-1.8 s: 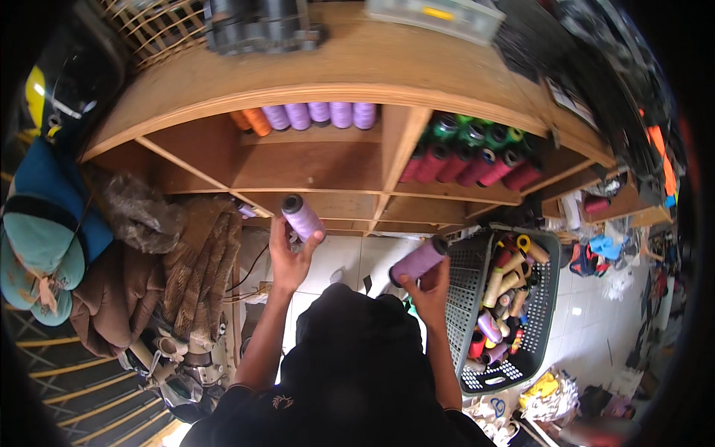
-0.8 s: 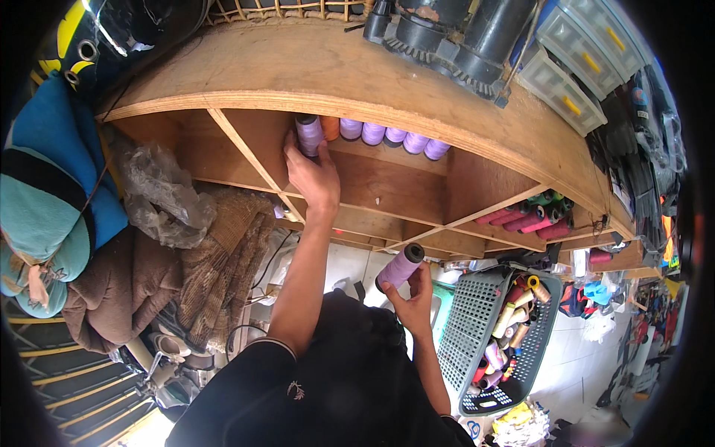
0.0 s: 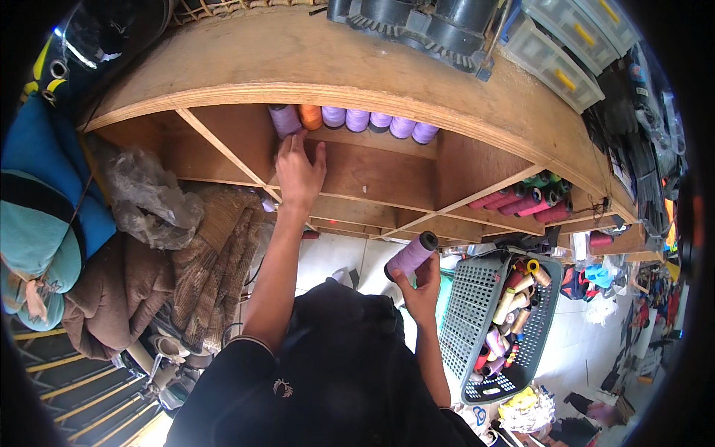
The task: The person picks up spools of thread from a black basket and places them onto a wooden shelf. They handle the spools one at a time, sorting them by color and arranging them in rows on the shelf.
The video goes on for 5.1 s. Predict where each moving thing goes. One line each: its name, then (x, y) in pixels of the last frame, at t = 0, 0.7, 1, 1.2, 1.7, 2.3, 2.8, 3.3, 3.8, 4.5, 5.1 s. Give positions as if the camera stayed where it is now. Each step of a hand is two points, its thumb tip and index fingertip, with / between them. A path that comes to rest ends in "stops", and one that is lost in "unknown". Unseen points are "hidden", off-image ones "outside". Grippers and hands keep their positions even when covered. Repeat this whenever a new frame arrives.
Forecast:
purple thread spool: (411, 256) (341, 139) (316, 128) (313, 128) stops
purple thread spool: hidden hidden hidden hidden hidden hidden hidden hidden (530, 355) (492, 260) (381, 165)
purple thread spool: hidden hidden hidden hidden hidden hidden hidden hidden (508, 372) (474, 301) (309, 214)
left hand: (319, 144)/(306, 131) (311, 184)/(306, 178) (309, 189)/(304, 182) (311, 189)/(306, 183) (309, 191)/(307, 185) (290, 173)/(283, 171) (341, 202)/(334, 198) (412, 235)/(407, 228) (478, 305)/(481, 291) (463, 330)/(468, 289) (329, 240)/(311, 213)
right hand: (394, 271)/(416, 249) (334, 161)/(351, 139) (312, 140)/(330, 120) (309, 141)/(327, 121) (357, 213)/(372, 206) (480, 365)/(480, 369) (487, 353)/(503, 366) (478, 347)/(490, 360) (508, 377)/(510, 364) (503, 299)/(477, 258) (359, 189)/(378, 165)

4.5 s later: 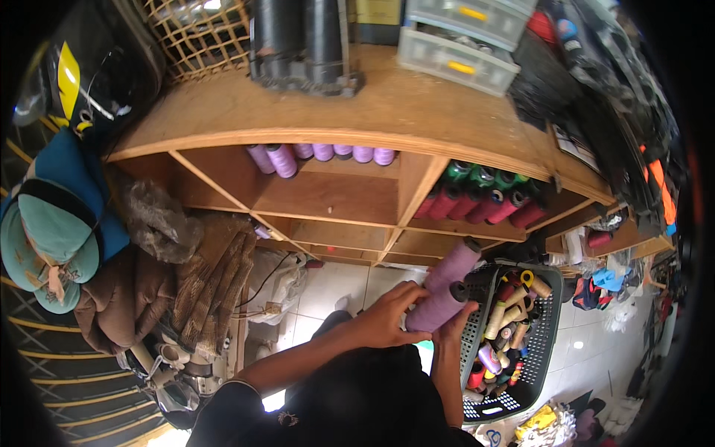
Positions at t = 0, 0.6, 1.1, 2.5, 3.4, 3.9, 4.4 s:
purple thread spool: (452, 266) (334, 186) (308, 157) stops
purple thread spool: (436, 307) (279, 231) (273, 223) (334, 153) (331, 163) stops
purple spool with label: (489, 359) (489, 359) (489, 359) (489, 359) (489, 359) (489, 359) (509, 387)
left hand: (427, 337)/(430, 296) (299, 254)/(284, 232) (292, 242)/(275, 220) (308, 203)/(295, 189) (328, 261)/(329, 258) (358, 272)/(360, 268) (351, 296)/(353, 292)
right hand: (470, 306)/(448, 269) (323, 209)/(340, 188) (308, 173)/(327, 154) (324, 168)/(349, 149) (415, 337)/(427, 328) (481, 371)/(491, 373) (505, 391)/(507, 397)

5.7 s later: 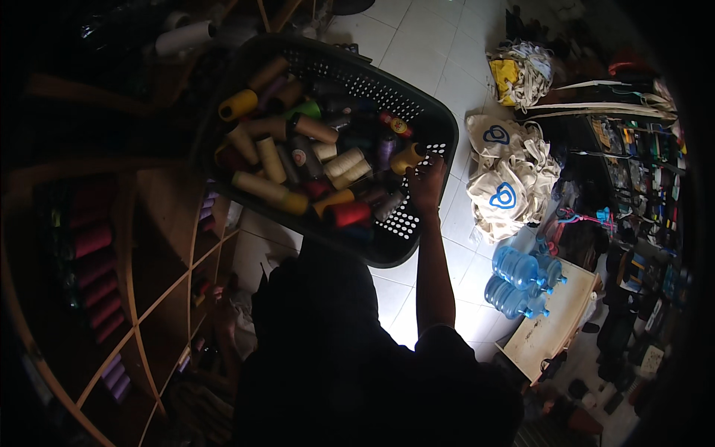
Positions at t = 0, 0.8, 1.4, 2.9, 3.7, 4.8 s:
white thread spool: (388, 206) (386, 199) (247, 241) (180, 259) (174, 390) (178, 402)
cream thread spool: (352, 174) (352, 174) (352, 174) (245, 260) (166, 377) (104, 351)
cream thread spool: (343, 163) (343, 163) (343, 163) (223, 235) (150, 368) (157, 384)
left hand: (224, 294)/(221, 288) (252, 265)/(244, 255) (258, 255)/(246, 242) (220, 268)/(190, 235) (164, 377)/(165, 375) (172, 402)/(168, 392)
right hand: (407, 169)/(421, 156) (387, 203)/(402, 179) (380, 170)/(401, 163) (268, 228)/(259, 187) (184, 381)/(156, 354) (112, 348)/(99, 332)

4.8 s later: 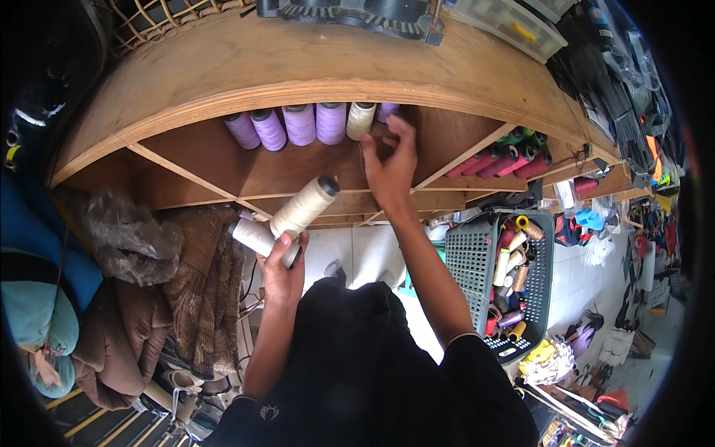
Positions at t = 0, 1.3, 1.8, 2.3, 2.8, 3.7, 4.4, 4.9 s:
white thread spool: (259, 238) (280, 206) (278, 196) (245, 156) (240, 148) stops
cream thread spool: (304, 207) (388, 122) stops
left hand: (284, 237)/(271, 219) (294, 221)/(274, 193) (294, 213)/(276, 191) (257, 228)/(241, 222) (272, 241)/(269, 243) (326, 266)/(321, 262) (412, 269)/(408, 260) (438, 272)/(433, 264)
right hand: (367, 138)/(389, 121) (380, 132)/(407, 114) (290, 219)/(291, 187) (250, 171)/(262, 148) (247, 168)/(261, 152) (453, 290)/(455, 290) (491, 282)/(504, 283) (491, 302)/(509, 294)

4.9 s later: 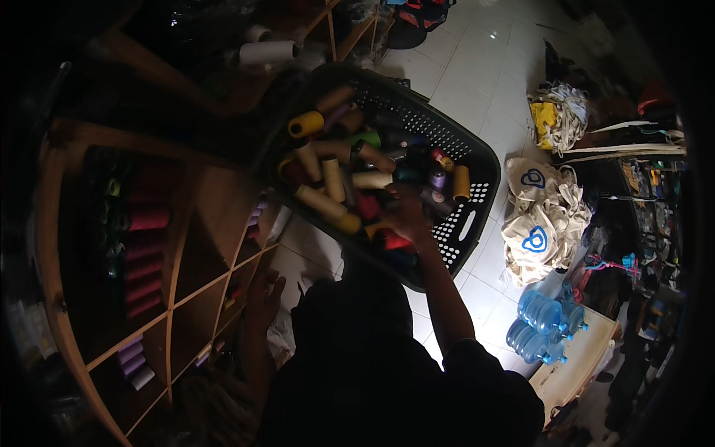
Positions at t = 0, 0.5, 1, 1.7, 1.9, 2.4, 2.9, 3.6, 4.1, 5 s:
cream spool with green core: (320, 203) (320, 203) (339, 195) (308, 216) (281, 225) (246, 259) (217, 303) (190, 405) (186, 408) (175, 397)
cream spool with black core: (333, 179) (331, 184) (357, 188) (334, 207) (304, 212) (262, 241) (221, 285) (181, 392) (178, 395) (168, 381)
slim cream thread spool: (309, 162) (309, 162) (309, 162) (309, 162) (311, 161) (354, 145) (290, 240) (151, 358) (144, 362) (142, 371)
left hand: (282, 281)/(277, 275) (321, 219)/(309, 212) (355, 220)/(331, 193) (338, 234)/(326, 215) (318, 237)/(306, 224) (280, 260)/(266, 246) (250, 295)/(239, 283) (196, 385)/(191, 384) (191, 389)/(187, 389) (183, 379)/(177, 377)
right hand: (380, 214)/(392, 182) (321, 214)/(338, 170) (338, 211)/(348, 180) (333, 208)/(334, 179) (307, 167)/(311, 142) (369, 148)/(371, 139) (287, 267)/(283, 242) (166, 360)/(150, 352) (157, 360)/(143, 350) (168, 374)/(149, 355)

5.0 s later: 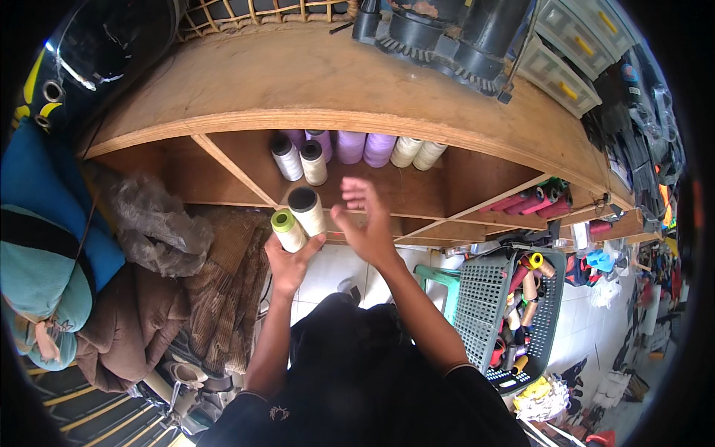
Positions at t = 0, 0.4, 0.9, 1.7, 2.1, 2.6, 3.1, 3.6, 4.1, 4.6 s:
cream spool with green core: (288, 230) (310, 232) (298, 219) (328, 203) (379, 177) (365, 168) (371, 165) stops
cream spool with black core: (308, 212) (360, 202) (351, 164) (340, 166) stops
left hand: (321, 236)/(310, 222) (340, 242)/(327, 230) (325, 226)/(316, 222) (338, 220)/(326, 200) (364, 212)/(351, 187) (333, 206)/(328, 203) (353, 260)/(347, 256) (363, 280)/(356, 275) (384, 293)/(378, 287) (404, 298)/(398, 289)
right hand: (329, 214)/(349, 178) (350, 224)/(365, 200) (344, 176)/(363, 146) (354, 220)/(366, 181) (365, 199)/(379, 177) (356, 185)/(375, 164) (378, 223)/(386, 217) (488, 324)/(492, 325) (512, 310)/(526, 310) (512, 298)/(529, 291)

